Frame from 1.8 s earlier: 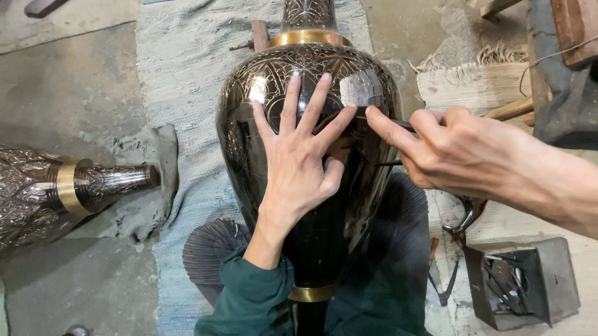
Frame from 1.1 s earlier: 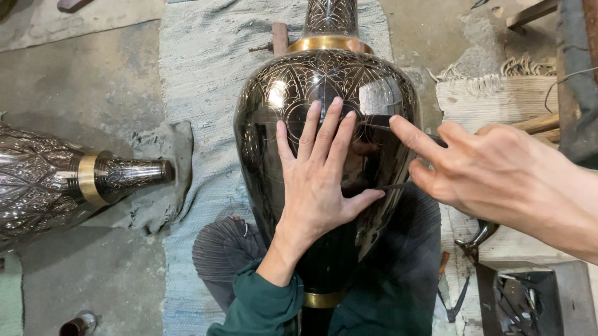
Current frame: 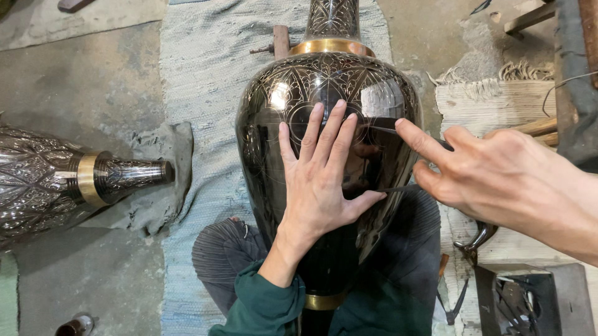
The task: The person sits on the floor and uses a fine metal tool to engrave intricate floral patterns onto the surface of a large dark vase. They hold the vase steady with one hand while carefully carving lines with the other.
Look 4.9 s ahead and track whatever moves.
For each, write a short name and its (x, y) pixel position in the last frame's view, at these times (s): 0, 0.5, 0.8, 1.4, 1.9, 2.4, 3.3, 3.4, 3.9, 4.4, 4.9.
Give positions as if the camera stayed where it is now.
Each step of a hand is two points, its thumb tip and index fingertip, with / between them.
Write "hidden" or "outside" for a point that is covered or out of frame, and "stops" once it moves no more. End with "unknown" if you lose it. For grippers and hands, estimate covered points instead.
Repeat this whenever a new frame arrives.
black metal divider compass: (431, 163) (430, 163) (427, 163) (400, 128) (417, 113) (379, 176) (409, 163) (409, 162) (405, 170) (414, 167) (429, 155)
left hand: (378, 198)/(351, 115) (378, 197)/(350, 115) (385, 202)/(362, 123) (394, 127)/(390, 127) (401, 121)/(401, 114) (312, 220)/(250, 169) (309, 262)/(255, 223) stops
right hand: (457, 170)/(441, 162) (458, 176)/(435, 162) (453, 170)/(435, 160) (402, 136)/(352, 54) (366, 66)/(351, 35) (358, 195)/(372, 170) (437, 184)/(407, 167) (433, 185)/(402, 168) (389, 196)/(411, 130) (411, 201)/(405, 130) (433, 184)/(404, 128)

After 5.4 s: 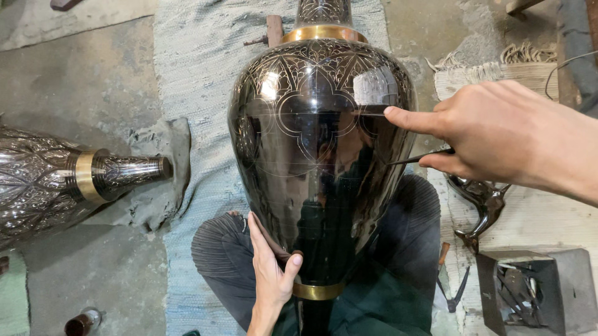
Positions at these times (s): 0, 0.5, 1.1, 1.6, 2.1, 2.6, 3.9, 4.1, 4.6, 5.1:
large dark partly engraved vase: (320, 156) (331, 165) (334, 167) (324, 171) (324, 170) (324, 169) (315, 173) stops
black metal divider compass: (422, 140) (472, 90) (448, 80) (464, 118) (443, 110) (437, 109) (383, 119) (353, 156) (347, 160) (396, 102)
left hand: (301, 252)/(248, 215) (284, 252)/(247, 211) (255, 208)/(274, 196) (306, 201)/(282, 180) (377, 173)/(367, 117) (375, 173)/(366, 118) (315, 182)/(301, 152) (290, 199)/(269, 162) (293, 204)/(271, 163) (362, 186)/(352, 148)
right hand: (427, 168)/(393, 116) (451, 113)/(445, 81) (431, 87)/(435, 86) (441, 135)/(443, 95) (418, 132)/(423, 65) (411, 134)/(406, 70) (407, 128)/(365, 104) (386, 161)/(376, 156) (379, 163)/(390, 172) (418, 124)/(366, 71)

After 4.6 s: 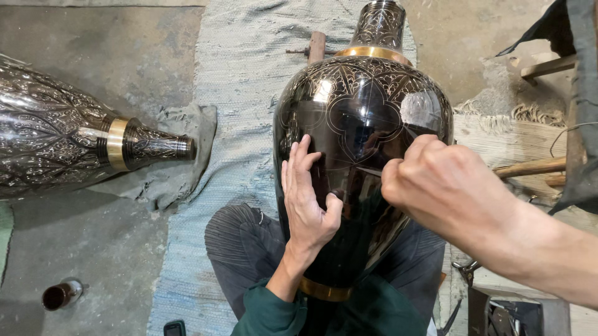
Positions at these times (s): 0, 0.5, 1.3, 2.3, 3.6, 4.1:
large dark partly engraved vase: (356, 169) (358, 169) (360, 165) (352, 171) (366, 152) (362, 154)
black metal divider compass: (392, 161) (446, 119) (455, 123) (395, 166) (444, 158) (441, 158)
left hand: (329, 194)/(318, 152) (396, 189)/(398, 152) (413, 179)/(416, 120) (326, 217)/(298, 172) (399, 189)/(385, 107) (397, 185)/(380, 109)
right hand: (422, 168)/(431, 177) (461, 141)/(425, 89) (466, 146)/(429, 91) (379, 179)/(421, 183) (440, 185)/(469, 167) (440, 188)/(476, 176)

